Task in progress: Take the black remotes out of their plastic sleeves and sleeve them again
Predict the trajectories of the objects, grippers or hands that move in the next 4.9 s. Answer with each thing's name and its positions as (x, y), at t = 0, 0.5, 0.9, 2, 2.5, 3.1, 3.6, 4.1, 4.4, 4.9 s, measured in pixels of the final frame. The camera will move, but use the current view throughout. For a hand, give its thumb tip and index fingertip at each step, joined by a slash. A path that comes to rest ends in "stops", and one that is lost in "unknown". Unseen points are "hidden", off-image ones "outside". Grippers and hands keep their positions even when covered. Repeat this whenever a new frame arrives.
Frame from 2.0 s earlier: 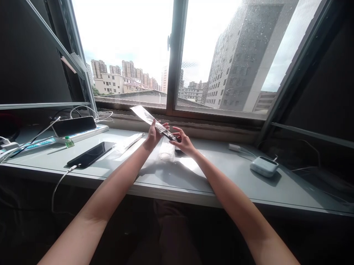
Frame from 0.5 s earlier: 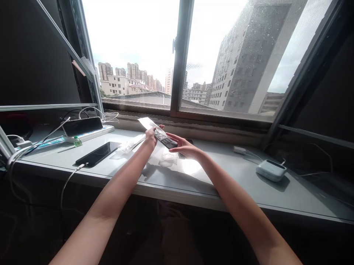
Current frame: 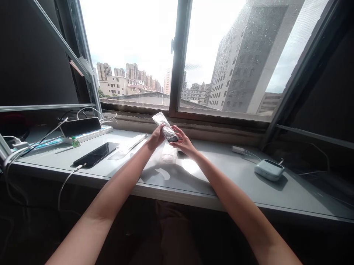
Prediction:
black remote control: (169, 132) (164, 134) (167, 133) hidden hidden (143, 144) stops
clear plastic sleeve: (164, 127) (162, 131) (167, 133) hidden (149, 145) (142, 144) stops
clear plastic sleeve: (169, 153) (169, 153) (169, 153) (169, 153) (172, 148) (180, 136) (185, 133) (176, 132) (170, 128) (168, 127)
left hand: (165, 124)/(170, 123) (156, 122)/(164, 122) (161, 124)/(166, 122) unknown
right hand: (167, 144)/(172, 126) (168, 145)/(168, 134) (169, 144)/(172, 128) (164, 149)/(161, 148) (171, 149)/(169, 150) (183, 137)/(184, 138) (191, 140)/(188, 133) (180, 140)/(174, 134) (180, 139)/(174, 132) (174, 143)/(173, 131)

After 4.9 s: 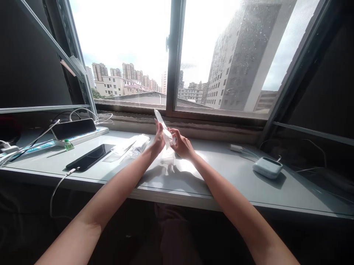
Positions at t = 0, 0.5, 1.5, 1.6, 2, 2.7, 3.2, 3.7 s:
black remote control: (180, 149) (180, 146) (159, 140) (160, 140) (162, 136) (161, 134) (168, 133) (159, 139)
clear plastic sleeve: (163, 127) (153, 124) (131, 131) (135, 131) (144, 124) (151, 124) (167, 131) (159, 140)
left hand: (160, 121)/(162, 120) (147, 119)/(154, 120) (126, 128)/(137, 123) (128, 128)/(139, 123) (143, 123)/(154, 123) (148, 123)/(162, 122) (159, 125)/(170, 125) (144, 122)/(154, 121)
right hand: (171, 143)/(169, 131) (184, 145)/(184, 143) (169, 145)/(166, 141) (168, 146)/(166, 140) (164, 147)/(168, 132) (163, 147)/(169, 126) (169, 139)/(169, 129) (164, 150)/(162, 133)

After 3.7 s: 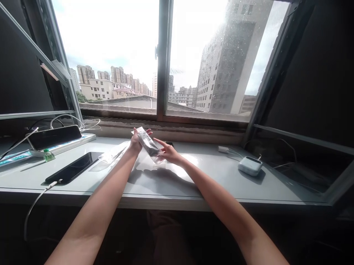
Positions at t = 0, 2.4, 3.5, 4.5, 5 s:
black remote control: (149, 145) (139, 151) stops
clear plastic sleeve: (149, 146) (138, 153) stops
clear plastic sleeve: hidden (161, 149) (167, 141) (169, 140) (159, 134)
left hand: (134, 128)/(145, 127) (142, 144)/(140, 144) (172, 148)/(169, 152) (157, 131)/(170, 135) unknown
right hand: (155, 155)/(153, 139) (160, 156)/(156, 158) (175, 144)/(173, 138) (168, 142)/(160, 134) (168, 146)/(154, 140)

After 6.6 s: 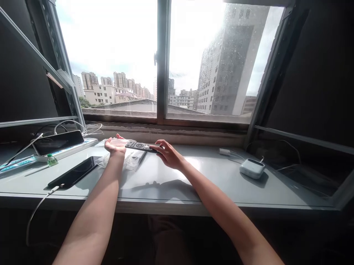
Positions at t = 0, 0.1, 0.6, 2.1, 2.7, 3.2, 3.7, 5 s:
black remote control: (142, 146) (142, 144) (142, 144) (144, 145) (156, 140) (147, 143) (154, 143) hidden
clear plastic sleeve: (113, 143) (111, 139) (108, 138) (129, 131) (154, 137) (146, 143) (154, 144) hidden
left hand: (110, 137)/(111, 135) (111, 135)/(113, 134) (105, 134)/(110, 132) (130, 125)/(136, 128) (153, 131)/(160, 134) (135, 131)/(146, 128) (152, 132)/(158, 131) unknown
right hand: (158, 152)/(149, 145) (157, 152)/(149, 144) (158, 151)/(149, 145) (152, 162)/(152, 140) (158, 149)/(159, 137) (153, 158)/(157, 134) (158, 153)/(155, 138) (158, 157)/(148, 156)

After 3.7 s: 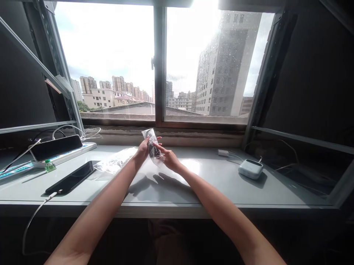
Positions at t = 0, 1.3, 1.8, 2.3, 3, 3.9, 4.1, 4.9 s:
black remote control: (153, 146) hidden (149, 161) (146, 162) stops
clear plastic sleeve: (153, 147) hidden (148, 165) (144, 165) stops
right hand: (157, 157)/(154, 142) (157, 161)/(147, 160) (152, 174)/(141, 175) (174, 153)/(171, 157) (171, 165)/(167, 160) (172, 164)/(168, 159) (172, 164)/(167, 160) (172, 165)/(167, 164)

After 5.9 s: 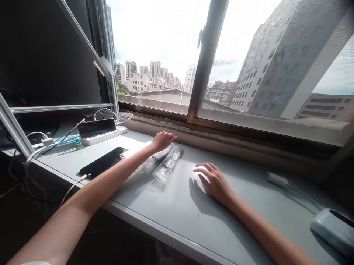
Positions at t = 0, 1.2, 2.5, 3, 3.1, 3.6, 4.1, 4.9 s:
black remote control: (170, 161) (174, 161) (178, 163) (180, 153) (179, 151) (180, 138) (182, 142) (187, 149)
clear plastic sleeve: (168, 165) (173, 166) (178, 168) (181, 156) (181, 154) (184, 142) (185, 144) (189, 150)
left hand: (175, 137)/(170, 144) (179, 151)/(175, 157) (179, 148)/(176, 153) (175, 145)/(175, 148) (173, 144)/(174, 147) (165, 138)/(167, 138) (172, 140)/(173, 141) (179, 143)/(180, 144)
right hand: (201, 173)/(194, 172) (202, 168)/(196, 168) (207, 160)/(201, 158) (198, 166)/(197, 167) (200, 165)/(197, 167) (202, 164)/(196, 162) (208, 161)/(203, 160) (206, 161)/(200, 157)

